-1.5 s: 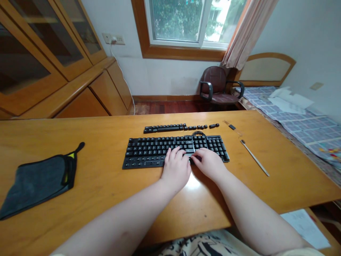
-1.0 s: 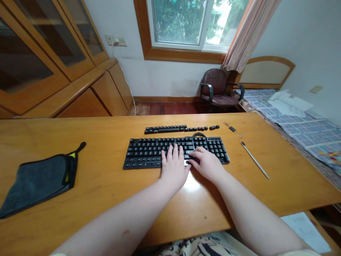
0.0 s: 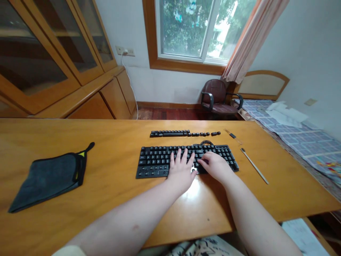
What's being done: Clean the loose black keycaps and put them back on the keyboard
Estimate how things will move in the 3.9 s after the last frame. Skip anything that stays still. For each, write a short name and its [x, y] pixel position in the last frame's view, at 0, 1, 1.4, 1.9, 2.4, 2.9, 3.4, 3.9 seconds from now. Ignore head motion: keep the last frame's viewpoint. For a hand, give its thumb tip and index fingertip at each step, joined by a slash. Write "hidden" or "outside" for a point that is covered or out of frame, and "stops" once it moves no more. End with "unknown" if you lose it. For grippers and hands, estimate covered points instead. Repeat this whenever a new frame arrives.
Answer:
purple cleaning cloth: hidden hidden [205, 144] [207, 164] [202, 156] [197, 151] [196, 149] [194, 152]
black keycap: [190, 135] [190, 132] [191, 126] [194, 153] [190, 155] [191, 153] [195, 156] [193, 155]
left hand: [197, 171]/[194, 154] [197, 168]/[191, 151] [195, 162]/[190, 148] [193, 160]/[194, 152] [191, 158]/[191, 152] [191, 157]/[190, 153] [194, 160]/[193, 154] [193, 160]/[192, 154]
right hand: [200, 159]/[202, 164] [187, 131]/[191, 132] [191, 126]/[193, 129] [195, 154]/[196, 156] [204, 154]/[201, 149] [200, 152]/[196, 148] [197, 152]/[198, 143] [196, 152]/[197, 151]

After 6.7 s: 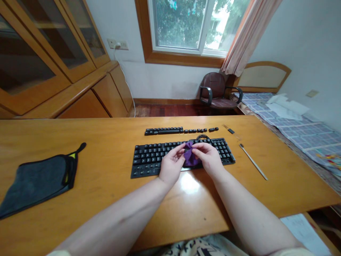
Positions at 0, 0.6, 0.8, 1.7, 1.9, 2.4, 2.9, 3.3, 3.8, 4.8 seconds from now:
purple cleaning cloth: [190, 156] [190, 159] [189, 159] [189, 158] [190, 158] [189, 159] [189, 159] [191, 161] [196, 165] hidden
left hand: [186, 156]/[185, 146] [187, 155]/[188, 149] [187, 154]/[186, 150] [186, 154]/[187, 150] [188, 154]/[187, 148] [189, 160]/[185, 152] [187, 160]/[188, 154] [189, 161]/[189, 155] [186, 155]/[185, 149] [186, 159]/[190, 157]

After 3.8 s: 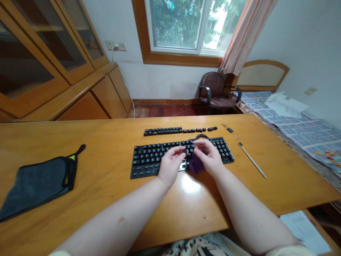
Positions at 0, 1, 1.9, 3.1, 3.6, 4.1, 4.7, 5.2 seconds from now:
purple cleaning cloth: [196, 164] hidden hidden [203, 178] [205, 180] [196, 154] [193, 147] [193, 148]
black keycap: [186, 151] hidden [189, 160] [188, 161] [188, 161] hidden hidden hidden
left hand: [185, 154]/[184, 149] [186, 158]/[189, 157] [181, 160]/[185, 150] stops

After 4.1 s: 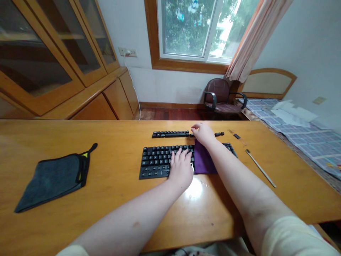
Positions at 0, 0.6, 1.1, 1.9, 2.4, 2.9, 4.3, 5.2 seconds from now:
purple cleaning cloth: [203, 158] [199, 151] [199, 152] [198, 163] [200, 166] [201, 170] [198, 173] [196, 172]
black keycap: [192, 135] [189, 132] [189, 132] [195, 155] [194, 155] [191, 156] [196, 156] [197, 158]
left hand: [189, 165]/[192, 153] [189, 166]/[192, 154] [189, 165]/[192, 154] [195, 161]/[196, 151] [195, 160]/[194, 156] [194, 159]/[191, 154] [197, 160]/[194, 156] [197, 161]/[196, 157]
right hand: [192, 129]/[192, 130] [188, 130]/[188, 130] [187, 130]/[188, 131] [198, 151]/[196, 150] [200, 155]/[197, 154] [203, 158]/[209, 161] [199, 159]/[198, 156] [200, 160]/[198, 158]

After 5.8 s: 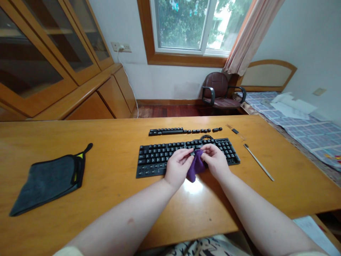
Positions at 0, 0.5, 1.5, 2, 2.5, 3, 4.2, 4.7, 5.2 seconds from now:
purple cleaning cloth: [196, 166] [195, 168] [194, 167] [195, 166] [195, 165] [193, 166] [199, 165] [204, 176] [204, 173]
right hand: [199, 153]/[200, 152] [196, 155]/[197, 154] [197, 156]/[197, 154] [198, 155]/[198, 153] [197, 155]/[198, 153] [194, 159]/[195, 155] [204, 148]/[203, 148] [197, 157]/[197, 156] [195, 156]/[195, 153]

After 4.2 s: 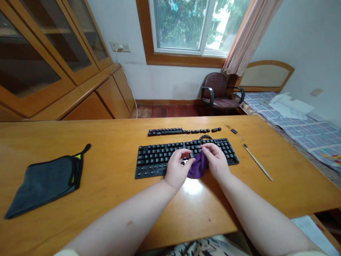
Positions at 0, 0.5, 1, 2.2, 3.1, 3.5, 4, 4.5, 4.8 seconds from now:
purple cleaning cloth: [198, 166] [203, 176] [203, 173] [201, 168] [203, 179] [203, 177] [203, 175] [204, 173] [209, 173]
black keycap: [191, 155] [191, 155] [192, 154] [190, 160] [187, 161] stops
left hand: [193, 160]/[190, 153] [193, 160]/[190, 153] [191, 159]/[193, 152] [175, 150]/[180, 147] stops
right hand: [203, 148]/[202, 148] [196, 157]/[196, 156] [194, 156]/[194, 153] [191, 163]/[189, 158] [190, 165]/[187, 161] [189, 163]/[187, 162] [191, 165]/[189, 167] [203, 150]/[200, 150] [201, 144]/[199, 144]

